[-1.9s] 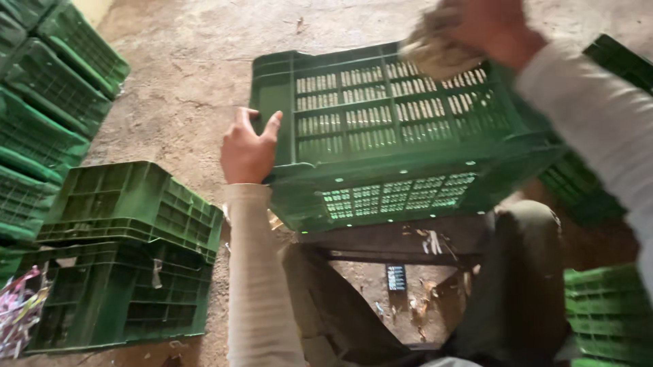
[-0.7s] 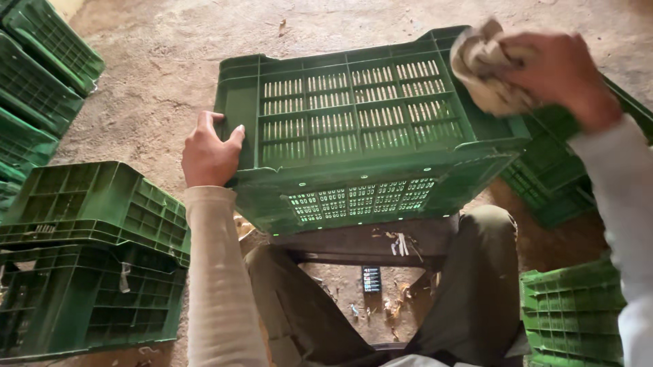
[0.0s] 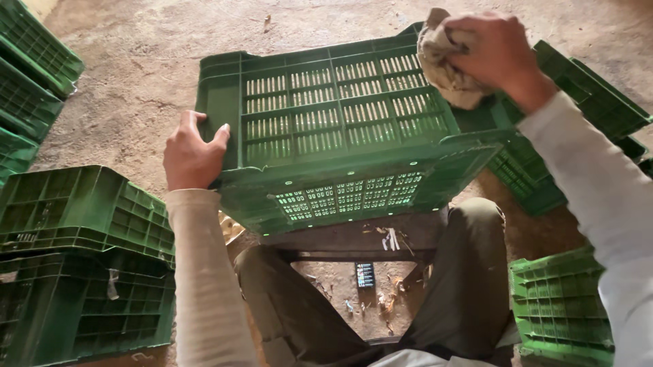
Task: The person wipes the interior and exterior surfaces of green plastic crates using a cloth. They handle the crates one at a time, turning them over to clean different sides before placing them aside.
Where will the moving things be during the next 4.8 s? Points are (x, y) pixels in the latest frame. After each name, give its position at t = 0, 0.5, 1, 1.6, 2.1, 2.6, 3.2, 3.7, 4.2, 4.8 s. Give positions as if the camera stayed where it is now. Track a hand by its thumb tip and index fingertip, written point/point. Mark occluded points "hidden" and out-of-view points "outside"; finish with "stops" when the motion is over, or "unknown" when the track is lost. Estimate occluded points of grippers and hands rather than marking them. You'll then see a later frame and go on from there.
beige cloth rag: (449, 61) (466, 89) (361, 104) (417, 127) (258, 175) (258, 153) (315, 231) (479, 195) (535, 179) (477, 205)
left hand: (226, 128)/(201, 117) (215, 129)/(197, 116) (217, 129)/(197, 115) (220, 129)/(199, 116) (224, 123)/(202, 110) (203, 100)/(197, 93) (216, 104)/(201, 101) (217, 111)/(200, 109) (176, 115)/(175, 110) (239, 221)/(237, 214)
right hand: (451, 61)/(454, 31) (475, 101)/(470, 66) (342, 103)/(334, 100) (407, 145)/(411, 133) (242, 217)/(238, 202) (263, 191)/(271, 179) (316, 239)/(309, 238) (494, 196)/(495, 194) (532, 191)/(573, 171) (468, 186)/(484, 164)

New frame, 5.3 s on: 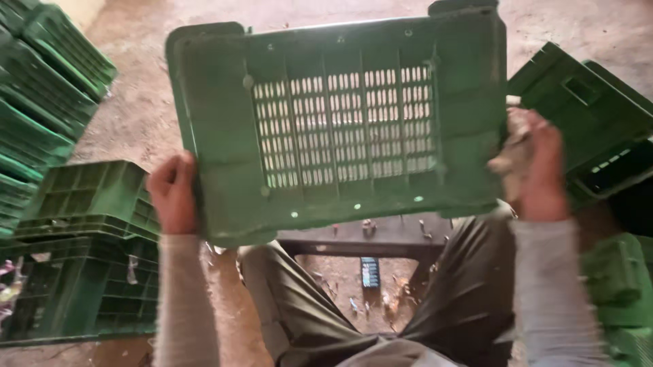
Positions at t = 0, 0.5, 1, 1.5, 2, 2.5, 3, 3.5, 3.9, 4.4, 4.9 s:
green plastic crate: (342, 127) (342, 178) (343, 139) (346, 142) (352, 150) (349, 147) (350, 144) (367, 146) (353, 142) (361, 148) (357, 142)
beige cloth rag: (515, 151) (519, 102) (508, 101) (529, 86) (458, 106) (450, 68) (452, 105) (441, 52) (442, 93) (406, 64) (399, 73)
left hand: (191, 161)/(190, 179) (196, 138)/(219, 144) (177, 90)/(225, 101) (219, 79)/(201, 76) (373, 125)/(360, 85) (360, 119)/(345, 91) (363, 114)/(347, 90) (366, 112)/(349, 91) (364, 111)/(345, 91) (367, 111)/(349, 92) (366, 109)/(347, 87)
right hand: (529, 120)/(514, 117) (520, 68)/(507, 70) (520, 75)/(500, 71) (557, 70)/(567, 42) (447, 131)/(441, 101) (443, 70)/(440, 47) (451, 132)/(452, 101) (440, 62)/(447, 37) (435, 105)/(444, 83) (387, 64)/(396, 41) (402, 83)/(393, 76)

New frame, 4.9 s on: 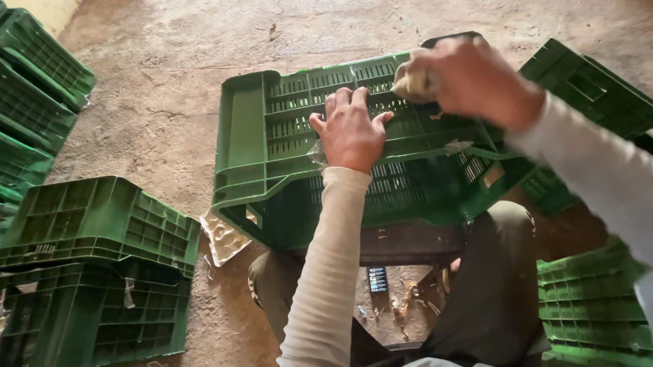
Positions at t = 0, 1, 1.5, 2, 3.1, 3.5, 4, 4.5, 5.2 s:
green plastic crate: (367, 148) (364, 148) (373, 147) (374, 148) (357, 147) (366, 148) (367, 150) (373, 146) (384, 144)
beige cloth rag: (420, 77) (416, 53) (454, 106) (411, 57) (384, 74) (386, 44) (419, 101) (359, 67) (427, 105)
left hand: (384, 117)/(362, 92) (386, 114)/(362, 91) (377, 113)/(365, 93) (356, 86)/(363, 90) (352, 79)/(325, 77) (353, 79)/(333, 81) (345, 79)/(317, 76) (298, 79)/(291, 72) (269, 121)/(245, 111)
right hand: (424, 87)/(414, 80) (390, 61)/(394, 40) (420, 134)/(393, 119) (367, 69)/(364, 44) (366, 85)/(355, 57) (341, 49)/(343, 38) (395, 135)/(367, 119) (354, 76)/(346, 57) (403, 119)/(377, 117)

